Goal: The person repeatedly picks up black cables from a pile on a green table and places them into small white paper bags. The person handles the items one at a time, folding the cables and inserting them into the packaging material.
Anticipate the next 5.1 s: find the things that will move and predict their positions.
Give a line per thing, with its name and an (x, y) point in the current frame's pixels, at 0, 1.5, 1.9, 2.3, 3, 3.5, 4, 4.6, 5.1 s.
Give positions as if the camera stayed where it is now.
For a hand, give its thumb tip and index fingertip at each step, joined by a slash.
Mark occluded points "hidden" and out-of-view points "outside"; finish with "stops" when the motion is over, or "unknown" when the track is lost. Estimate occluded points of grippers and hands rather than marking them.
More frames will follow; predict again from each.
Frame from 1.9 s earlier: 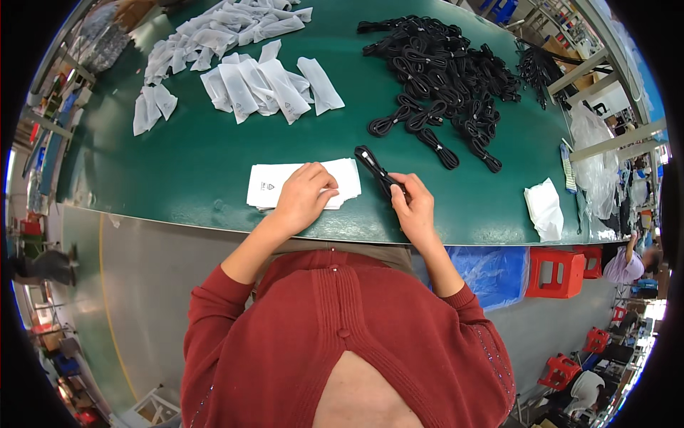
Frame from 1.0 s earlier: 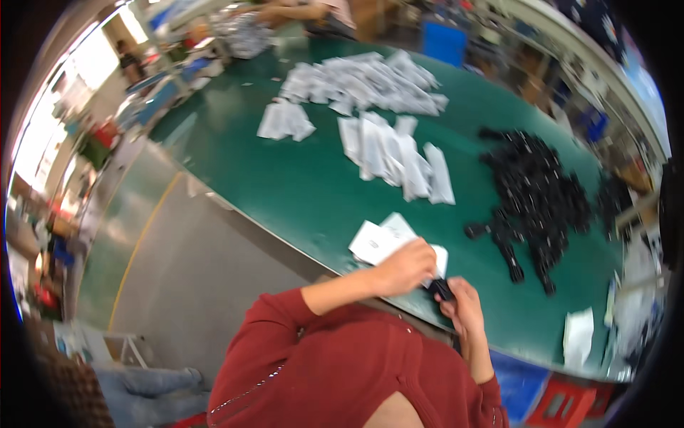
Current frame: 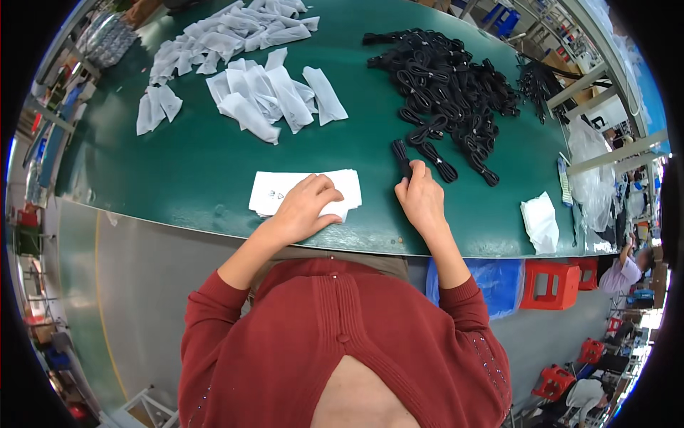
coiled black cable: (403, 160) (353, 199) hidden hidden hidden hidden hidden hidden hidden
coiled black cable: (438, 162) (438, 162) (438, 162) (421, 164) (370, 190) (368, 200) (358, 209) (356, 194) hidden
small white bag: (305, 190) (328, 203) (313, 121) (268, 124) stops
small white bag: hidden hidden hidden (303, 190) (299, 192) (300, 191) (302, 197) (316, 197) (265, 106)
left hand: (338, 215)/(338, 201) (337, 186)/(333, 182) (289, 99)/(288, 96) (331, 204)/(332, 189) (334, 199)/(331, 192) (328, 195)/(327, 193) (326, 197)/(326, 196) (335, 186)/(334, 185) (316, 185)/(318, 158)
right hand: (405, 178)/(412, 163) (355, 210)/(357, 188) (402, 166)/(406, 147) (430, 176)/(432, 172) (379, 203)/(380, 195) (377, 215)/(380, 198) (369, 223)/(369, 204) (350, 201)/(352, 183) (429, 145)/(426, 130)

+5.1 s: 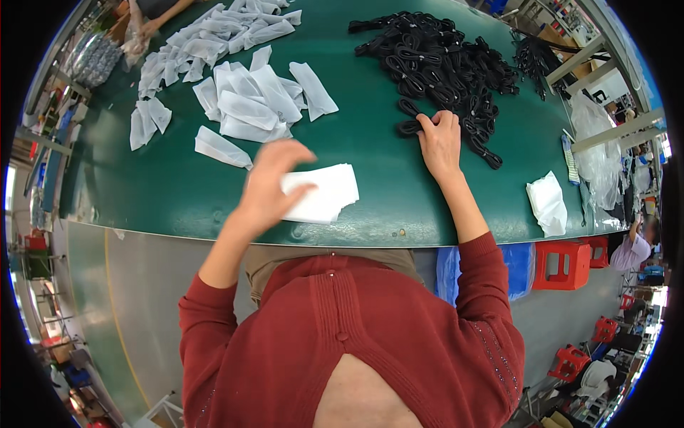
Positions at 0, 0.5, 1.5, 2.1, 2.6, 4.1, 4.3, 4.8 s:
coiled black cable: (417, 125) (369, 167) (354, 191) (340, 164) hidden hidden hidden hidden
coiled black cable: (410, 108) (410, 108) (410, 108) (410, 108) (398, 141) (336, 182) hidden hidden
coiled black cable: (486, 154) (486, 154) (486, 154) (486, 154) (486, 154) (486, 154) (486, 154) (459, 154)
small white bag: (315, 190) (296, 189) (317, 193) (323, 182) (238, 106) (210, 125) stops
small white bag: hidden hidden hidden hidden (303, 187) (311, 190) (277, 114) (232, 111)
left hand: (309, 183)/(308, 157) (326, 188)/(324, 185) (325, 184)/(322, 181) (327, 161)/(327, 162) (290, 141)/(284, 122) (319, 173)/(316, 170) (241, 91)/(245, 86) (313, 186)/(309, 168)
right hand: (425, 131)/(421, 115) (374, 178)/(370, 159) (348, 199)/(344, 180) (344, 175)/(345, 163) (403, 159)/(407, 139) (353, 199)/(343, 176) (423, 144)/(425, 123) (463, 168)/(467, 158)

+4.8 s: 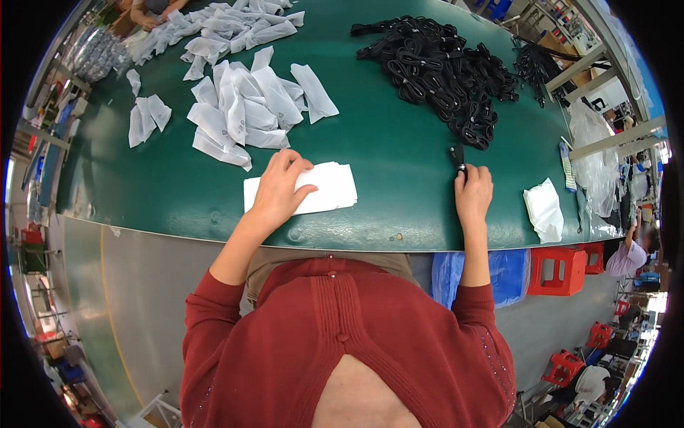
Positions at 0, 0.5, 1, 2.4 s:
coiled black cable: (458, 160) (369, 177) (349, 201) hidden
small white bag: (302, 188) (298, 191) (309, 199) (267, 113)
left hand: (313, 188)/(309, 170) (326, 188)/(322, 184) (326, 194)/(324, 193) (219, 92)/(228, 81)
right hand: (462, 174)/(466, 165) (381, 195)/(379, 177) (367, 204)/(355, 192) (425, 140)/(424, 123)

